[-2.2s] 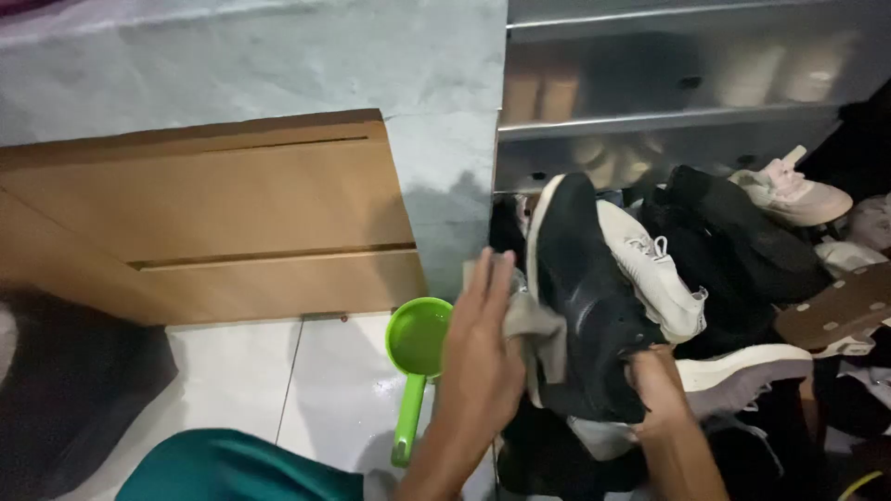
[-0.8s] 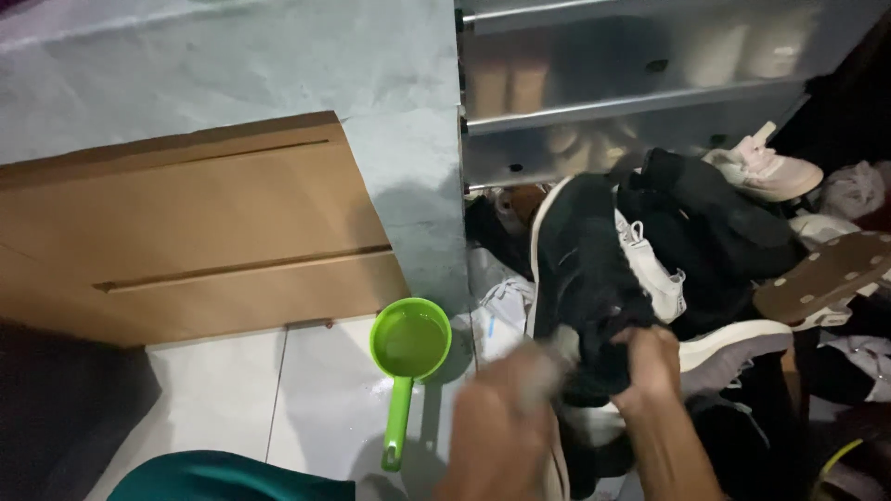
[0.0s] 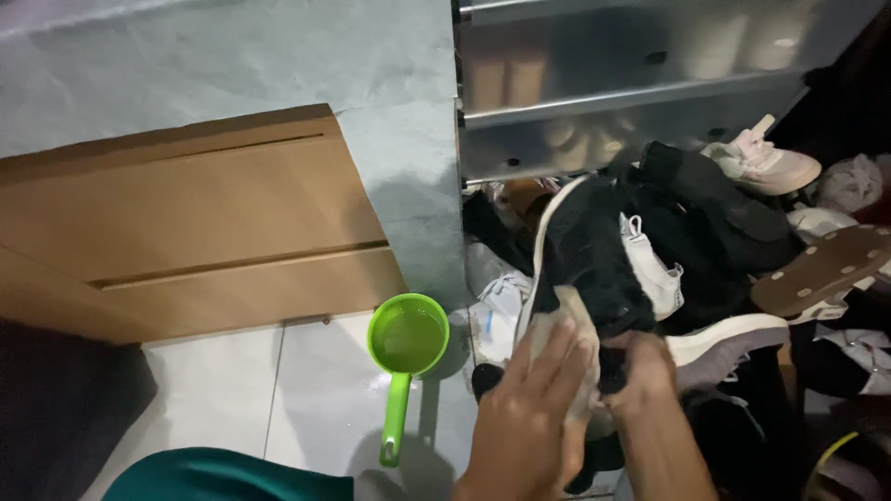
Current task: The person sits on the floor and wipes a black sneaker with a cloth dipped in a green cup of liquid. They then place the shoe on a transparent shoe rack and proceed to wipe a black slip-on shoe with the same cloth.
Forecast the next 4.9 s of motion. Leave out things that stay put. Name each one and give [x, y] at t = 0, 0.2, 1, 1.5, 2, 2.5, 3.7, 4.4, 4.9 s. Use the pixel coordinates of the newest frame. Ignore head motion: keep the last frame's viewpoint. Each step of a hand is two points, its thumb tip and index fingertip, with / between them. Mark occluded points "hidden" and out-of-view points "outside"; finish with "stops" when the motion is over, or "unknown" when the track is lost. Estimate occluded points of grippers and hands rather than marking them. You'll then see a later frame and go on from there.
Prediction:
black sneaker with white sole: [585, 271] [600, 285] [594, 286] [583, 267] [572, 290] [595, 287] [560, 286] [612, 321] [632, 302]
grey-beige cloth: [571, 341] [580, 417] [586, 421] [571, 349] [491, 299] [540, 355] [494, 332] [513, 335] [552, 370]
left hand: [570, 405]/[588, 347] [612, 476]/[606, 433] [623, 453]/[609, 422] [599, 418]/[590, 357] [514, 323]/[502, 265] [563, 403]/[571, 344] [553, 357]/[511, 234] [525, 352]/[502, 307] [528, 415]/[538, 402]
right hand: [603, 345]/[608, 344] [627, 328]/[613, 312] [599, 365]/[615, 334] [590, 383]/[588, 345] [603, 341]/[603, 334] [615, 387]/[621, 344] [614, 291]/[601, 277] [654, 319]/[592, 310] [683, 298]/[629, 271]

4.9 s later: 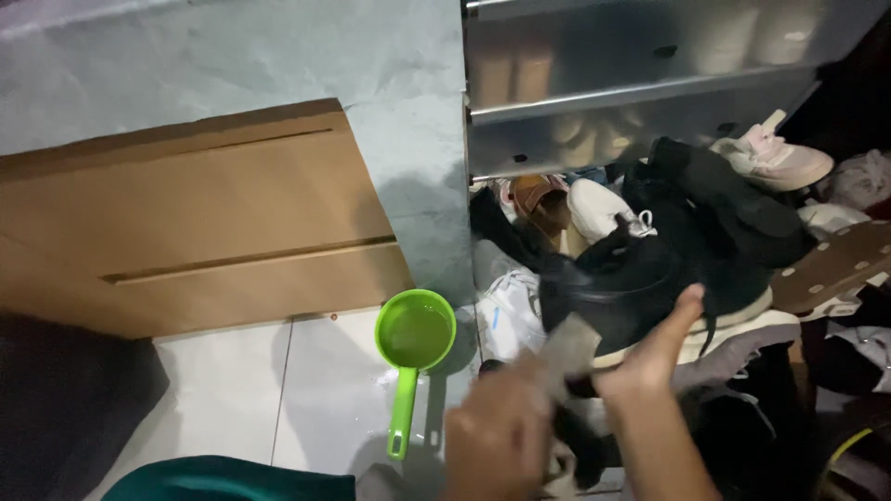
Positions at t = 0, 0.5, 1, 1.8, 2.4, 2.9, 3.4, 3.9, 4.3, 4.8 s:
black sneaker with white sole: [640, 292] [646, 300] [614, 292] [607, 264] [632, 264] [628, 260] [626, 256] [637, 290] [637, 280] [670, 289]
grey-beige cloth: [560, 359] [537, 321] [502, 369] [572, 353] [567, 347] [568, 354] [544, 336] [554, 363] [541, 314] [572, 403]
left hand: [536, 404]/[546, 391] [557, 354]/[569, 307] [466, 348]/[459, 317] [577, 381]/[591, 350] [539, 375]/[582, 334] [553, 361]/[576, 329] [536, 368]/[574, 316] [561, 398]/[586, 358] [552, 346]/[536, 283] [574, 430]/[586, 375]
right hand: [693, 287]/[637, 261] [670, 308]/[613, 286] [664, 286]/[630, 258] [637, 272]/[629, 267] [661, 273]/[656, 263] [657, 262]/[658, 245] [640, 261]/[645, 256] [691, 274]/[643, 259] [681, 288]/[639, 263] [720, 309]/[670, 269]

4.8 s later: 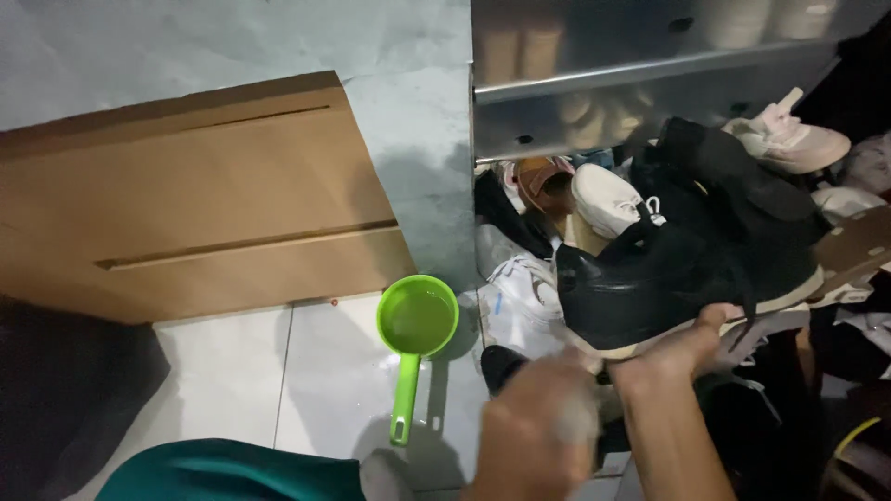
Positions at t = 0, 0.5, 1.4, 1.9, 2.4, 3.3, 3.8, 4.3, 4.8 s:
black sneaker with white sole: [675, 278] [704, 269] [663, 260] [585, 323] [571, 322] [527, 355] [576, 347] [569, 361] [575, 395]
grey-beige cloth: [574, 397] [586, 324] [563, 359] [490, 342] [444, 303] [450, 236] [456, 253] [510, 290] [577, 289]
left hand: [575, 424]/[589, 368] [575, 389]/[625, 311] [562, 405]/[586, 352] [505, 331]/[511, 287] [394, 277]/[406, 251] [470, 258]/[447, 200] [439, 252]/[430, 238] [539, 308]/[495, 251] [564, 318]/[606, 274]
right hand: [727, 300]/[675, 258] [740, 302]/[679, 306] [704, 288]/[651, 272] [658, 315]/[618, 292] [609, 300]/[603, 260] [554, 325]/[549, 274] [599, 314]/[597, 329] [595, 313]/[579, 275] [577, 322]/[600, 264]

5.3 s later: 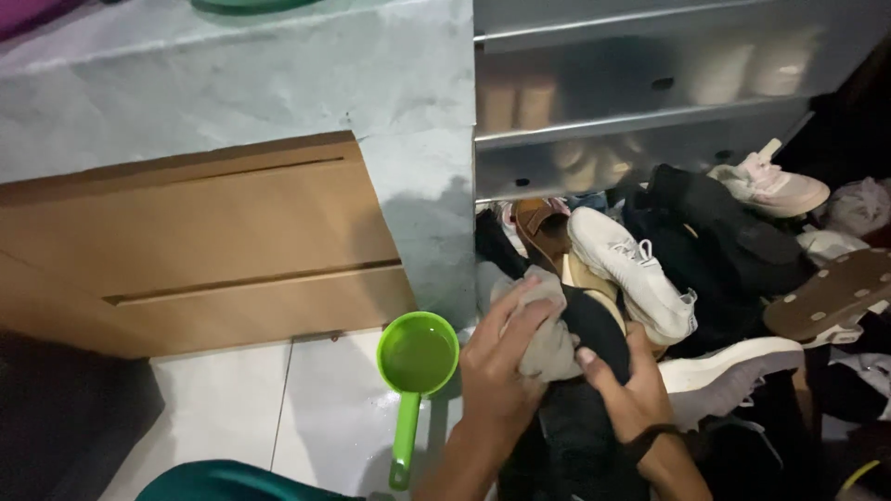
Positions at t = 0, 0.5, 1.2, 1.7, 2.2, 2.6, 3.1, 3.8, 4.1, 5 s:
black sneaker with white sole: [582, 411] [618, 383] [648, 373] [641, 373] [667, 358] [678, 357] [709, 353] [646, 340] [628, 350] [564, 292]
grey-beige cloth: [540, 327] [546, 323] [584, 377] [567, 342] [584, 426] [617, 404] [493, 361] [433, 356] [431, 344] [415, 359]
left hand: [563, 333]/[557, 303] [552, 361]/[537, 286] [571, 430]/[582, 344] [537, 402]/[581, 299] [577, 451]/[594, 383] [618, 435]/[635, 390] [507, 369]/[490, 336] [422, 349]/[398, 345] [419, 350]/[417, 332] [587, 398]/[545, 392]
right hand: [587, 350]/[601, 328] [650, 331]/[629, 339] [644, 330]/[643, 316] [663, 322]/[659, 308] [689, 291]/[678, 277] [725, 307]/[684, 299] [813, 331]/[780, 308] [715, 309]/[687, 286] [700, 311]/[685, 294] [619, 285]/[600, 227]

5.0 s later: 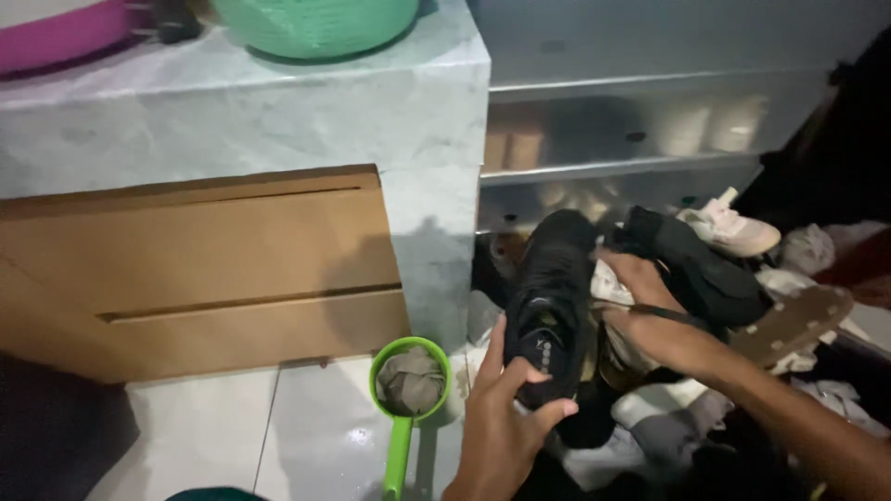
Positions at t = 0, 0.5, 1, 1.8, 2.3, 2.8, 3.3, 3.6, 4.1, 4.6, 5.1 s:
black sneaker with white sole: [551, 306] [635, 336] [662, 325] [675, 309] [669, 300] [654, 302] [651, 305] [656, 303] [662, 300] [663, 309] [661, 308]
left hand: [573, 399]/[537, 395] [657, 444]/[641, 428] [703, 400]/[669, 304] [681, 282]/[670, 275] [672, 253]/[663, 255] [590, 276]/[586, 280] [615, 288]/[609, 285] [596, 286]/[597, 285] [634, 277]/[637, 273] [664, 273]/[667, 269] [658, 258]/[668, 260]
right hand: [599, 303]/[582, 252] [653, 346]/[654, 333] [687, 295]/[687, 295] [698, 273]/[696, 266] [701, 260]/[701, 263] [730, 304]/[722, 298] [686, 307]/[680, 279] [710, 310]/[708, 301] [699, 252]/[683, 254] [678, 283]/[661, 268] [669, 274]/[660, 267]

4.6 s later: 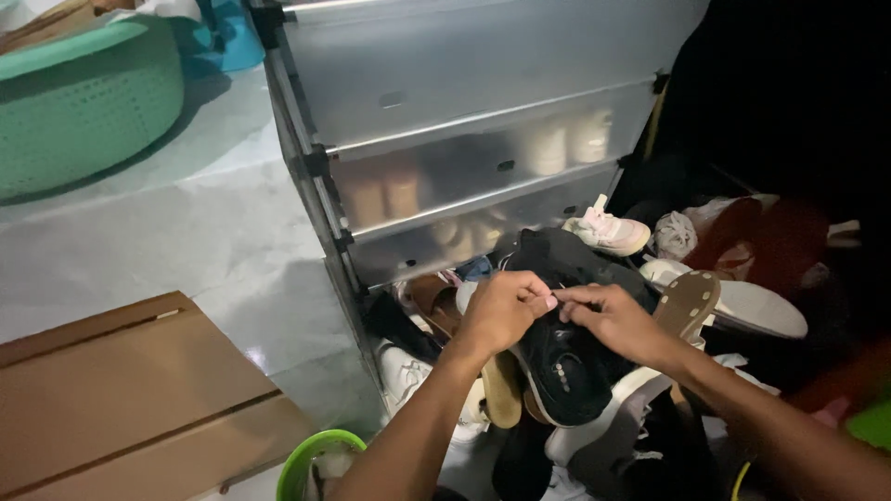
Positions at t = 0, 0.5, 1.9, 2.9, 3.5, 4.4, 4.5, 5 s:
black sneaker with white sole: [557, 341] [555, 341] [558, 334] [554, 332] [546, 328] [551, 322] [550, 310] [517, 230]
left hand: [549, 305]/[552, 301] [541, 293]/[550, 292] [567, 313]/[557, 284] [561, 290]/[578, 281] [516, 319]/[520, 317] [579, 428]/[583, 391] [571, 416]/[575, 384] [529, 315]/[526, 266]
right hand: [566, 310]/[548, 298] [557, 302]/[548, 296] [568, 304]/[565, 289] [572, 296]/[593, 306] [587, 315]/[602, 306] [587, 335]/[582, 313] [579, 339]/[581, 312] [549, 224]/[532, 218]

